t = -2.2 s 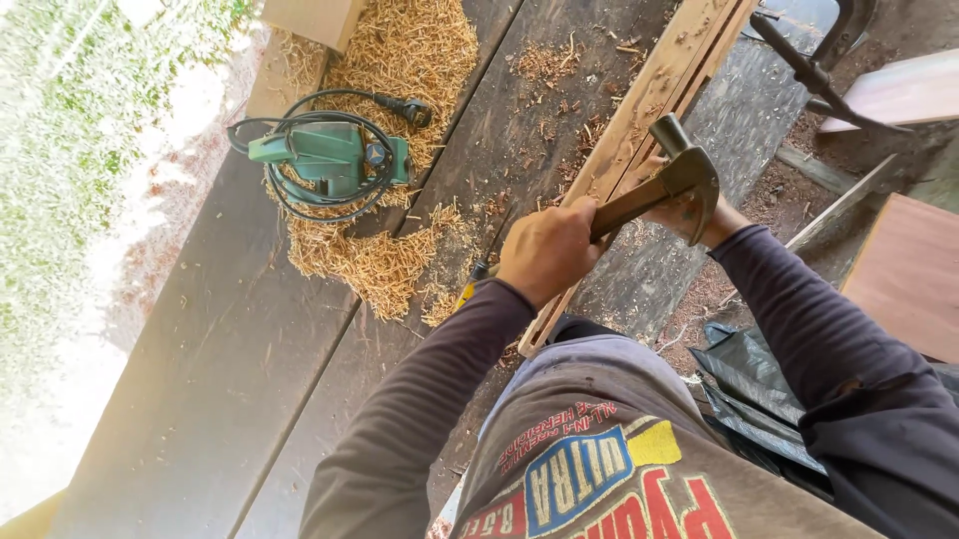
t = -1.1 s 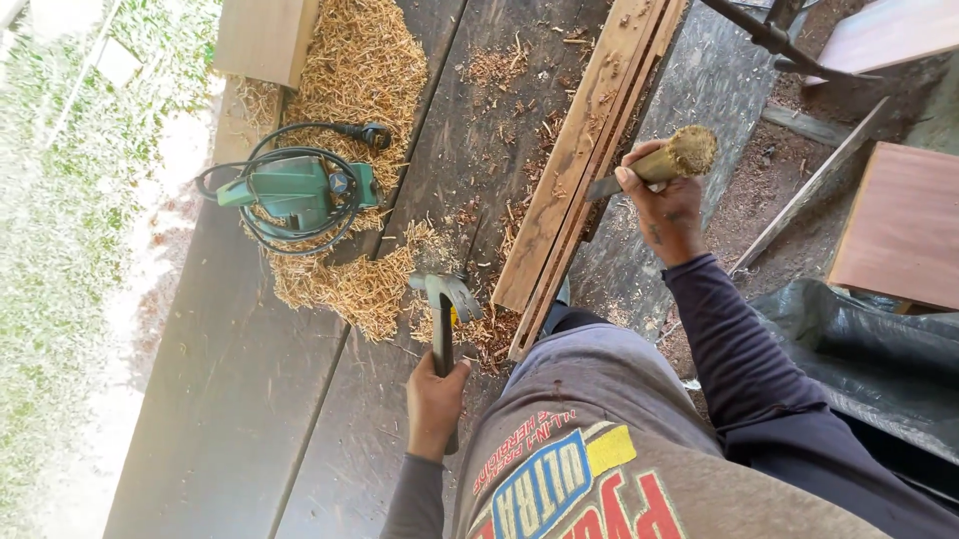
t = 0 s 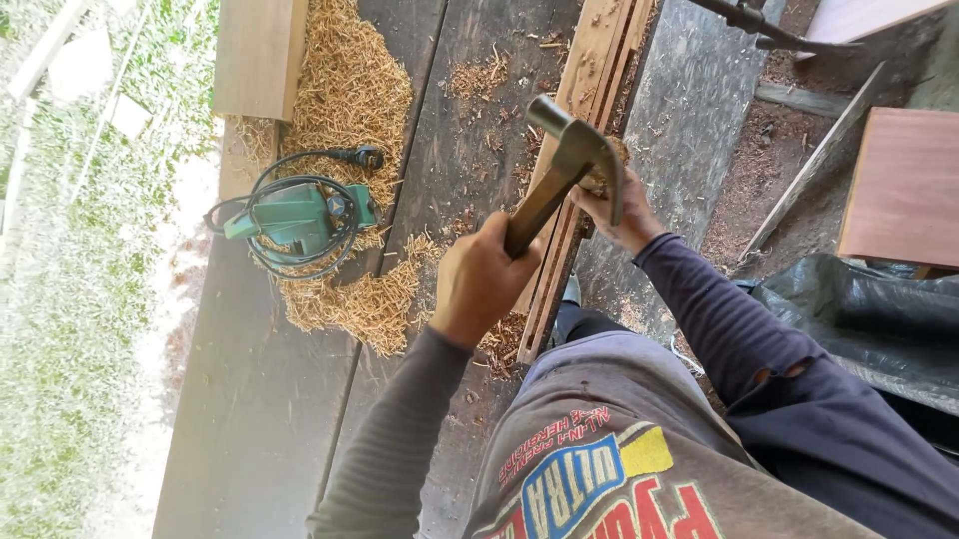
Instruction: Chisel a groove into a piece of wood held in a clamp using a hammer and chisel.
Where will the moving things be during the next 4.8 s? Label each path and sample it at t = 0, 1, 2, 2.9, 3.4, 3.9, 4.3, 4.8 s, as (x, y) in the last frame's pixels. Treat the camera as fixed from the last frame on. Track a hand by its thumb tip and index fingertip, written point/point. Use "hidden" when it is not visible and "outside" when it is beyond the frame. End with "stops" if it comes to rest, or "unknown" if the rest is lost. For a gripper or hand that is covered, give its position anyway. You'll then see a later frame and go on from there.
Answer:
metal claw hammer: (553, 184) (577, 183) (582, 194) (578, 191) (577, 199) (569, 206) (581, 217) (576, 216)
wooden-handled chisel: (599, 172) (612, 183) (609, 194) (600, 197) (603, 204) (596, 207) (580, 197) (600, 220)
left hand: (537, 243)/(512, 246) (551, 235)/(533, 218) (551, 251)/(534, 228) (552, 247)/(530, 235) (544, 257)/(527, 241) (534, 255)/(525, 238) (557, 263)/(534, 253) (542, 272)/(523, 259)
right hand: (571, 193)/(578, 168) (585, 189)/(591, 173) (574, 206)/(577, 198) (567, 210)/(571, 196) (571, 217)/(576, 203) (568, 215)/(571, 202) (575, 225)/(575, 208) (571, 233)/(577, 211)

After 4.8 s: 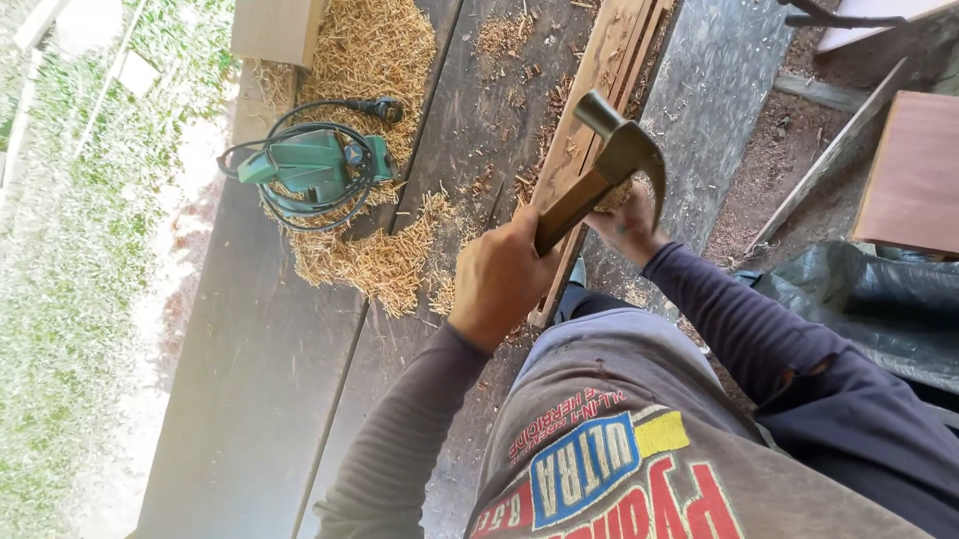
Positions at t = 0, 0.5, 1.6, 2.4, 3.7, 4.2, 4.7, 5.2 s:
metal claw hammer: (589, 189) (586, 204) (574, 208) (573, 207) (573, 235) (577, 227) (555, 232) (561, 249)
wooden-handled chisel: (610, 198) (604, 210) hidden hidden hidden (600, 234) hidden hidden
left hand: (552, 246)/(533, 233) (548, 245)/(536, 238) (546, 253)/(527, 243) (537, 252)/(522, 243) (549, 280)/(527, 275) (544, 282)/(526, 267) (523, 274)/(511, 264) (539, 292)/(517, 279)
right hand: (580, 210)/(587, 188) (582, 206)/(581, 189) (570, 211)/(569, 197) (569, 212)/(569, 201) (565, 240)/(569, 216) (571, 241)/(570, 222) (559, 232)/(560, 213) (563, 247)/(562, 223)

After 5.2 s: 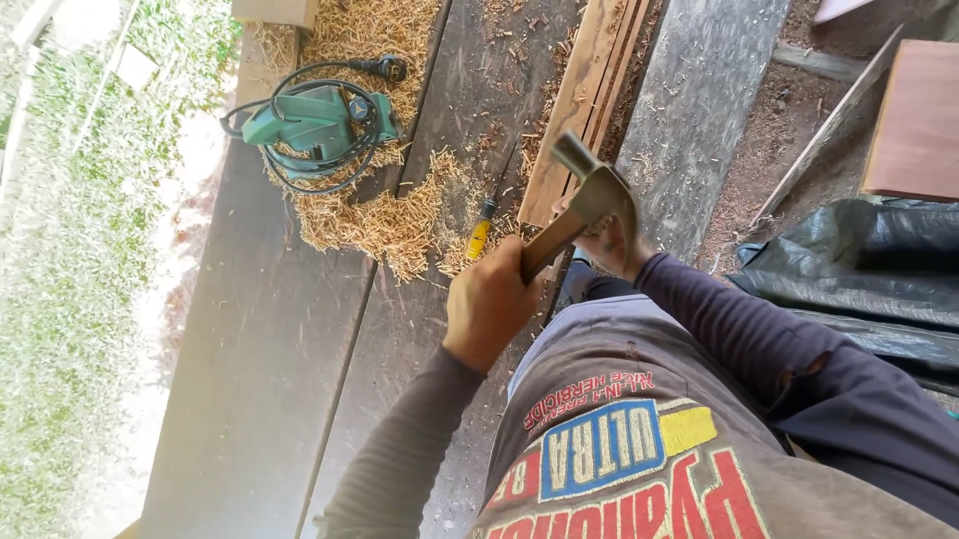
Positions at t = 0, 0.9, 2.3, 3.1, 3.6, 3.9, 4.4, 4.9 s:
metal claw hammer: (563, 229) (565, 232) (565, 241) (563, 262) (505, 259) (435, 343) (451, 424) (467, 417)
wooden-handled chisel: hidden hidden hidden hidden (635, 161) (559, 86) (434, 140) (432, 164)
yellow-handled screwdriver: (487, 214) (487, 214) (487, 214) (487, 214) (487, 214) (487, 214) (487, 214) (449, 235)
left hand: (541, 273)/(519, 260) (533, 278)/(519, 270) (532, 283)/(520, 279) (540, 291)/(520, 279) (502, 310)/(488, 303) (457, 377)/(448, 380) (484, 443)/(482, 455) (500, 437)/(498, 449)
right hand: (564, 234)/(563, 209) (565, 236)/(560, 218) (557, 246)/(554, 228) (563, 259)/(565, 239) (600, 173)/(616, 154) (529, 77)/(540, 82) (430, 134)/(438, 147) (439, 233)/(431, 225)

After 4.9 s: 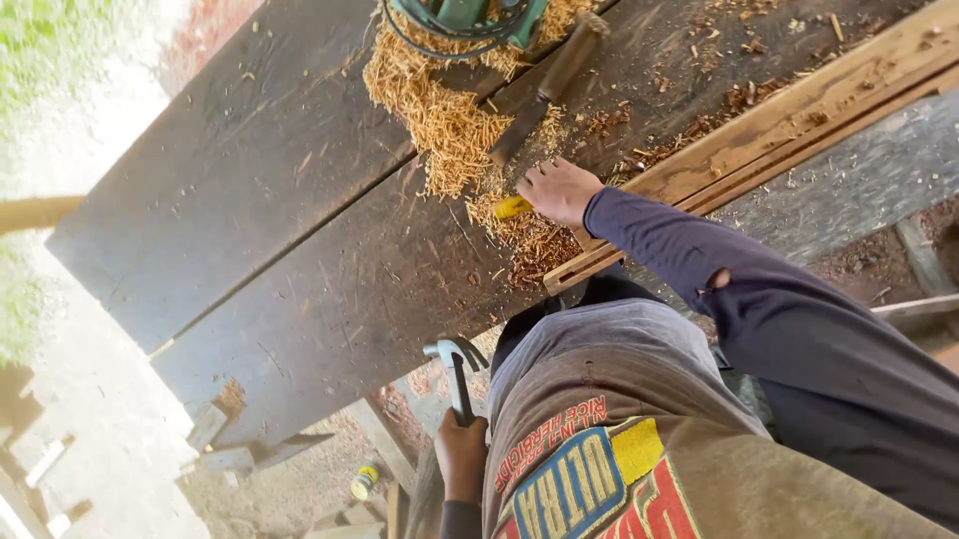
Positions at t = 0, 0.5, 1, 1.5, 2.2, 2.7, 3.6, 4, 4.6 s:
metal claw hammer: (457, 383) (484, 348) (519, 321) (533, 310) (623, 257) (587, 286) (718, 263) (786, 254) (831, 224)
yellow-handled screwdriver: (530, 201) (770, 175) (756, 212) (742, 243) (716, 256) (726, 262) (713, 270) (702, 280) (711, 288)
left hand: (478, 419)/(470, 427) (486, 390)/(473, 389) (513, 362)/(494, 358) (528, 354)/(514, 349) (598, 299)/(584, 285) (566, 327)/(550, 312) (659, 286)/(661, 265) (724, 268)/(730, 245) (782, 208)/(794, 206)
right hand: (536, 204)/(533, 191) (852, 140)/(839, 136) (854, 184)/(836, 198) (856, 209)/(835, 216) (792, 214)/(787, 230) (800, 221)/(796, 239) (780, 235)/(779, 248) (762, 248)/(750, 264) (800, 250)/(799, 257)

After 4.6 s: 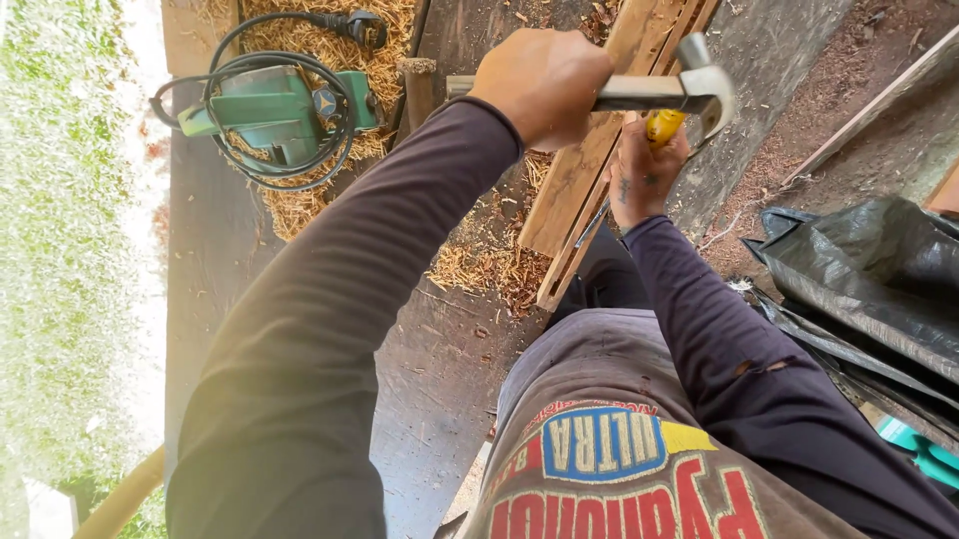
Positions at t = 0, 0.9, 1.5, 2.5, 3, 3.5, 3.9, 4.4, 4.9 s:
metal claw hammer: (622, 93) (626, 68) (617, 79) (606, 75) (620, 56) (614, 63) (599, 84) (616, 72) (617, 59)
yellow-handled screwdriver: (632, 172) (634, 152) (624, 160) (616, 181) (632, 154) (620, 146) (620, 155) stops
left hand: (568, 107)/(579, 97) (558, 92)/(576, 79) (547, 97)/(569, 90) (550, 97)/(563, 87) (552, 82)/(567, 66) (551, 88)/(567, 71) (541, 92)/(554, 82) (550, 94)/(566, 84) (551, 81)/(573, 67)
right hand: (635, 119)/(644, 123) (635, 105)/(642, 117) (623, 109)/(636, 119) (609, 135)/(618, 148) (627, 106)/(636, 123) (611, 98)/(624, 111) (606, 111)/(617, 117) (616, 103)/(629, 115) (612, 112)/(621, 123)

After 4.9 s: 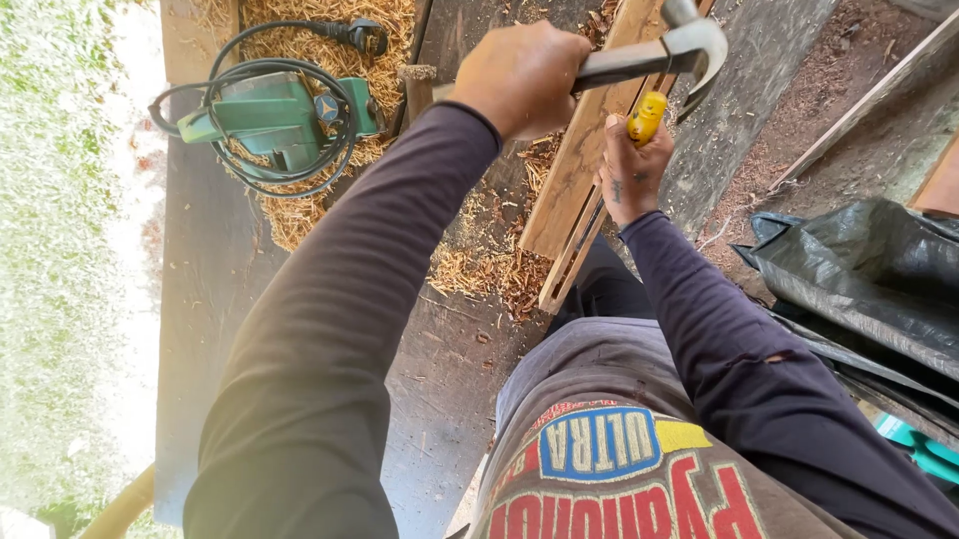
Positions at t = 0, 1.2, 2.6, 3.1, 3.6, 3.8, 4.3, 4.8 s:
metal claw hammer: (617, 64) (595, 108) (620, 81) (616, 76) (617, 87) (625, 75) (623, 73) (605, 93)
yellow-handled screwdriver: (625, 159) (615, 176) (620, 166) (622, 157) (613, 182) (630, 160) (620, 165) (612, 168)
left hand: (554, 85)/(575, 72) (543, 109)/(552, 107) (563, 91)/(570, 84) (558, 86)/(567, 81) (562, 98)/(571, 92) (565, 90)/(576, 80) (562, 91)/(575, 82) (548, 100)/(558, 94)
right hand: (612, 117)/(621, 128) (600, 135)/(611, 142) (617, 118)/(629, 128) (614, 111)/(630, 117) (606, 138)/(618, 148) (623, 116)/(633, 131) (614, 122)/(624, 131) (603, 126)/(612, 131)

